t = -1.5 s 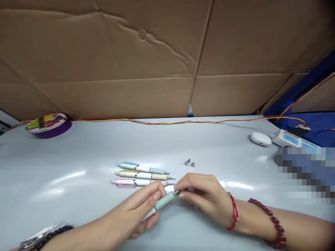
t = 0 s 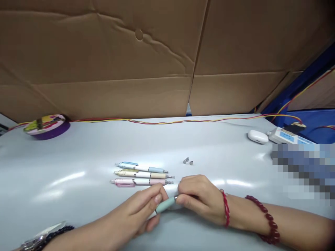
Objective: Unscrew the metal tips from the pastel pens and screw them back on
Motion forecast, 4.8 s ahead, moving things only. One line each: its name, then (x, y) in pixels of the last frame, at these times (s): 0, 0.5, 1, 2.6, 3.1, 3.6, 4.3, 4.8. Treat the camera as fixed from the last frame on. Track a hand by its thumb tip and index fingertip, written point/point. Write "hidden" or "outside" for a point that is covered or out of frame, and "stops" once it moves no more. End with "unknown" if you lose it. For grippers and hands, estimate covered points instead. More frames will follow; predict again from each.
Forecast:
mint green and white pen: (150, 215) (151, 216) (151, 216) (170, 228) (184, 226) (199, 135) (183, 157) (185, 158)
pink and white pen: (142, 182) (142, 182) (142, 182) (142, 182) (142, 182) (142, 182) (144, 182) (146, 204)
metal pen tip: (177, 198) (178, 200) (178, 200) (187, 189) (192, 208) (236, 130) hidden hidden
metal pen tip: (191, 162) (191, 162) (191, 162) (191, 162) (191, 162) (191, 162) (193, 166) (195, 170)
right hand: (177, 199)/(185, 209) (177, 206)/(183, 212) (178, 208)/(179, 205) (183, 193)/(184, 199) (187, 214)/(187, 213) (227, 133)/(225, 136) (189, 163)/(183, 156) (196, 169)/(193, 169)

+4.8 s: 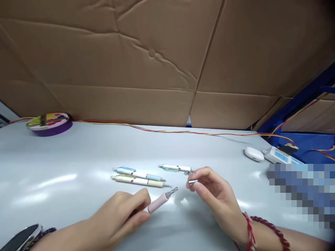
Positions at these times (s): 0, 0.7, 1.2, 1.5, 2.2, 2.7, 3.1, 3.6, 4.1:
pink and white pen: (141, 213) (147, 212) (146, 213) (146, 212) (147, 214) stops
metal pen tip: (193, 182) (181, 198) (184, 195) (181, 198) (178, 205) (177, 207) stops
left hand: (151, 209)/(141, 219) (157, 213)/(142, 222) (156, 214)/(141, 223) (156, 213)/(140, 221) (156, 217)/(141, 224) (158, 217)/(142, 223) (157, 218)/(142, 224) (158, 215)/(142, 225) (156, 218)/(141, 226)
right hand: (194, 180)/(192, 180) (181, 200)/(177, 198) (184, 200)/(182, 199) (182, 200)/(181, 200) (180, 211)/(176, 209) (179, 210)/(181, 213) (180, 213)/(178, 212) (176, 215)/(176, 211) (179, 213)/(178, 213)

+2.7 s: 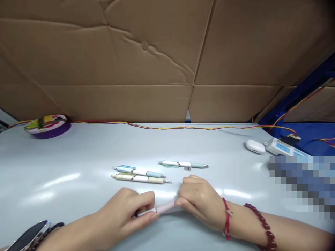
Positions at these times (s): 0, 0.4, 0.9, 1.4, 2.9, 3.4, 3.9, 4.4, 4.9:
pink and white pen: (148, 212) (148, 212) (149, 211) (150, 212) (157, 216) (155, 219) (174, 195) (177, 159) (175, 169)
yellow and white pen: (141, 178) (141, 178) (141, 178) (141, 178) (141, 178) (141, 178) (141, 178) (142, 181) (144, 188)
metal pen tip: (177, 203) (178, 203) (178, 202) (178, 204) (184, 190) (184, 195) (203, 171) (196, 152) (197, 157)
right hand: (179, 206)/(181, 208) (180, 208)/(178, 207) (176, 210)/(177, 207) (179, 209)/(178, 208) (178, 196)/(175, 198) (178, 199)/(175, 201) (194, 171)/(192, 176) (192, 151)/(190, 153) (188, 169)/(184, 169)

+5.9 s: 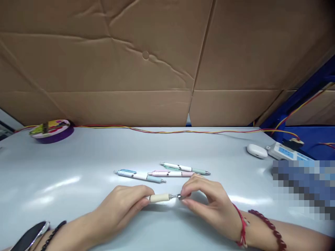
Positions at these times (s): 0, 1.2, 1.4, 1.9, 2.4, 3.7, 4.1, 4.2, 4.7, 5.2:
yellow and white pen: (143, 199) (148, 213) (149, 215) (149, 214) (150, 215) (158, 227) (176, 213) (184, 176) (178, 161) (179, 163)
light blue and white pen: (140, 176) (140, 176) (140, 176) (140, 176) (140, 176) (140, 176) (140, 176) (140, 176) (141, 178) (145, 188)
metal pen tip: (180, 197) (178, 208) (178, 212) (178, 210) (178, 213) (183, 194) (210, 188) (215, 161) (206, 164) (200, 167)
left hand: (146, 198)/(152, 204) (156, 204)/(140, 231) (157, 206)/(142, 229) stops
right hand: (184, 198)/(183, 201) (179, 218)/(177, 211) (178, 224)/(177, 214) (177, 223)/(177, 213) (174, 214)/(183, 222) (176, 201)/(181, 206) (202, 187)/(193, 193) (209, 162)/(200, 165) (192, 156)/(189, 157) (198, 179)/(196, 185)

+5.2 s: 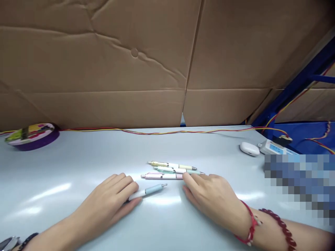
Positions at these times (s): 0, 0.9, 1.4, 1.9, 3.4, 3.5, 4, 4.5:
light blue and white pen: (137, 195) (140, 204) (141, 207) (143, 209) (153, 217) (152, 221) (144, 235) (147, 231)
metal pen tip: (186, 185) (174, 189) (172, 196) (171, 199) (183, 196) (182, 199) (180, 210) (182, 210)
left hand: (137, 197)/(133, 199) (137, 207)/(134, 211) (139, 210)/(135, 214) (142, 211)/(135, 220) outside/(154, 249) outside outside outside
right hand: (192, 182)/(191, 188) (180, 190)/(175, 197) (172, 198)/(167, 198) (171, 195)/(175, 205) (178, 189)/(192, 208) (176, 191)/(191, 208) (173, 225)/(181, 223) (180, 222)/(174, 212)

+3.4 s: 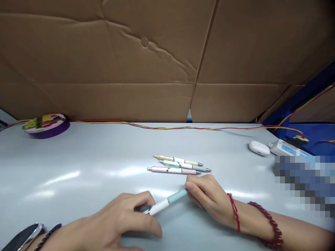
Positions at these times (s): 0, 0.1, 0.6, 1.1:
light blue and white pen: (160, 206) (159, 210) (151, 222) (154, 219)
metal pen tip: (189, 190) (188, 192) (185, 202) (188, 202)
left hand: outside/(161, 236) outside/(147, 247) outside/(126, 249) outside/(138, 249)
right hand: (184, 182)/(197, 201) (183, 184)/(196, 202) (178, 216)/(186, 214) (187, 213)/(180, 204)

